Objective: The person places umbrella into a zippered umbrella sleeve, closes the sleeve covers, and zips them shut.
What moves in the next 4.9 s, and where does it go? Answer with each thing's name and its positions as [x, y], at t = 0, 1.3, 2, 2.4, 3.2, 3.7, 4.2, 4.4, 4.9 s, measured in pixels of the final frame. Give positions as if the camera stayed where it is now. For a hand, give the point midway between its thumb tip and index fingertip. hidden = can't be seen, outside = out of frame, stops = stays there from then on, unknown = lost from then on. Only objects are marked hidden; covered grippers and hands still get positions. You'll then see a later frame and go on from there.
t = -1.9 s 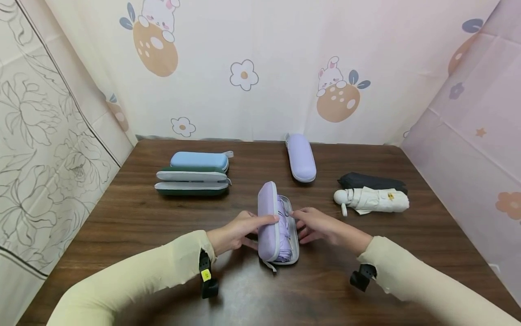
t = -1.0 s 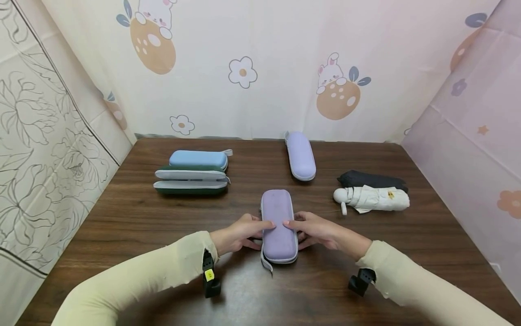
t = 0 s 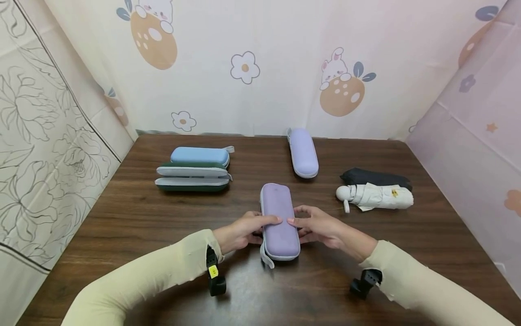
purple zippered umbrella case: [280, 223] [278, 215] [280, 220] [280, 221] [276, 218] [272, 216] [264, 206] [265, 205] [266, 203]
left hand: [285, 222] [287, 213] [289, 217] [288, 216] [285, 216] [280, 214] [274, 205] [274, 203] [275, 200]
right hand: [298, 217] [295, 180] [267, 197] [264, 193] [266, 176] [270, 174] [290, 173] [296, 182] [297, 202]

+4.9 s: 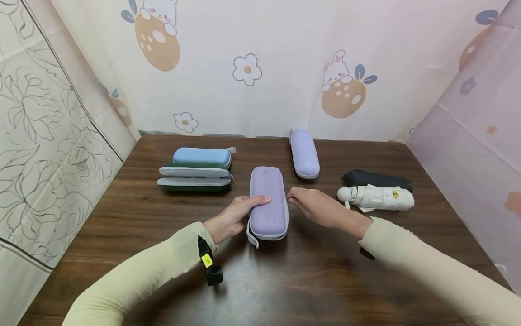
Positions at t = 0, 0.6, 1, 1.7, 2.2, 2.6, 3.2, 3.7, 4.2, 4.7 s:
purple zippered umbrella case: [268, 203] [264, 196] [266, 195] [269, 189] [266, 194] [267, 201] [268, 205] [272, 179] [278, 151] [279, 148]
left hand: [277, 201] [273, 195] [274, 192] [278, 186] [276, 192] [275, 199] [276, 201] [275, 172] [282, 146] [282, 145]
right hand: [298, 202] [299, 225] [297, 231] [285, 230] [284, 222] [293, 194] [283, 195] [288, 170] [296, 143] [294, 148]

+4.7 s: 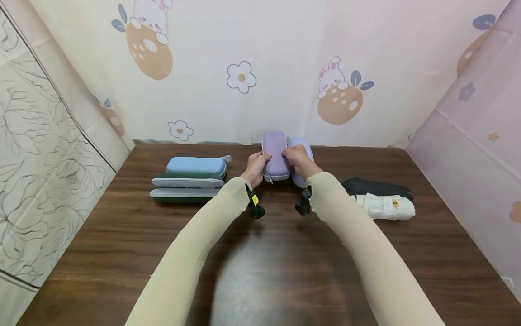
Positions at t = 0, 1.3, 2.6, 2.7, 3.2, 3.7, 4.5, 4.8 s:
dark green zippered umbrella case: [188, 188] [188, 188] [188, 192] [188, 192] [187, 200] [193, 211] [241, 223] [250, 224]
white folded umbrella: [379, 206] [379, 206] [379, 206] [379, 206] [379, 206] [379, 206] [374, 214] [370, 213]
left hand: [278, 152] [266, 150] [189, 179] [189, 180] [190, 192] [196, 203] [240, 215] [251, 217]
right hand: [290, 155] [293, 151] [385, 206] [386, 207] [386, 209] [386, 211] [383, 215] [376, 212]

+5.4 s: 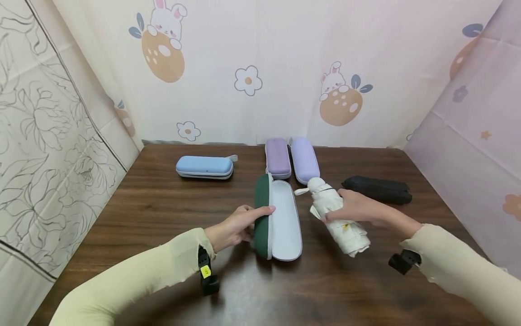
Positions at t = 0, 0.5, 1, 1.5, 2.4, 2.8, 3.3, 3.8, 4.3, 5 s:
dark green zippered umbrella case: [276, 217] [282, 214] [283, 213] [284, 211] [283, 210] [281, 211] [283, 212] [283, 214] [286, 211] [283, 201]
white folded umbrella: [339, 217] [312, 210] [298, 210] [294, 213] [292, 213] [291, 214] hidden hidden hidden hidden
left hand: [278, 215] [287, 211] [290, 209] [289, 204] [286, 204] [287, 205] [285, 205] [286, 213] [294, 212] [290, 193]
right hand: [338, 212] [313, 199] [302, 193] [296, 195] [306, 197] [301, 202] [294, 207] [299, 209] [301, 205] [299, 192]

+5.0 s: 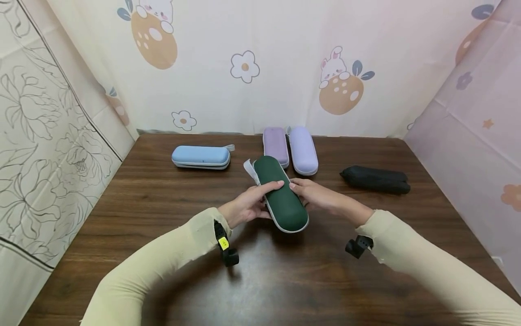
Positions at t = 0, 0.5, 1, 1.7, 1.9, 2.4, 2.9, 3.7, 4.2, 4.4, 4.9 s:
dark green zippered umbrella case: [280, 194] [273, 184] [262, 178] [256, 177] [255, 178] [251, 180] [258, 187] [277, 211] [277, 210] [273, 207] [277, 215]
left hand: [287, 186] [281, 177] [271, 173] [265, 171] [263, 173] [256, 175] [264, 180] [288, 203] [286, 202] [283, 200] [291, 209]
right hand: [296, 184] [306, 174] [286, 201] [281, 198] [284, 199] [298, 200] [303, 202] [305, 177] [298, 167] [294, 163] [287, 164]

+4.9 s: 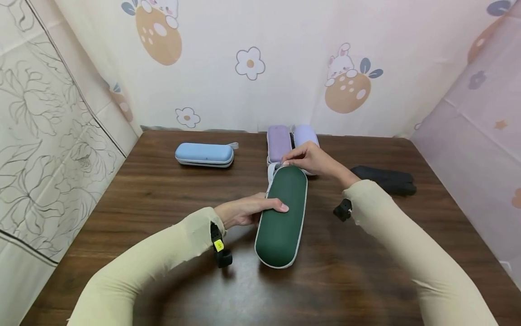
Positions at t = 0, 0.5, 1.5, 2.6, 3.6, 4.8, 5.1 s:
dark green zippered umbrella case: [282, 216] [286, 227] [276, 201] [266, 177] [255, 132] [252, 147] [252, 147]
left hand: [296, 209] [301, 220] [287, 196] [266, 169] [255, 127] [251, 142] [253, 143]
right hand: [292, 164] [288, 180] [296, 167] [281, 185] [270, 137] [263, 153] [264, 153]

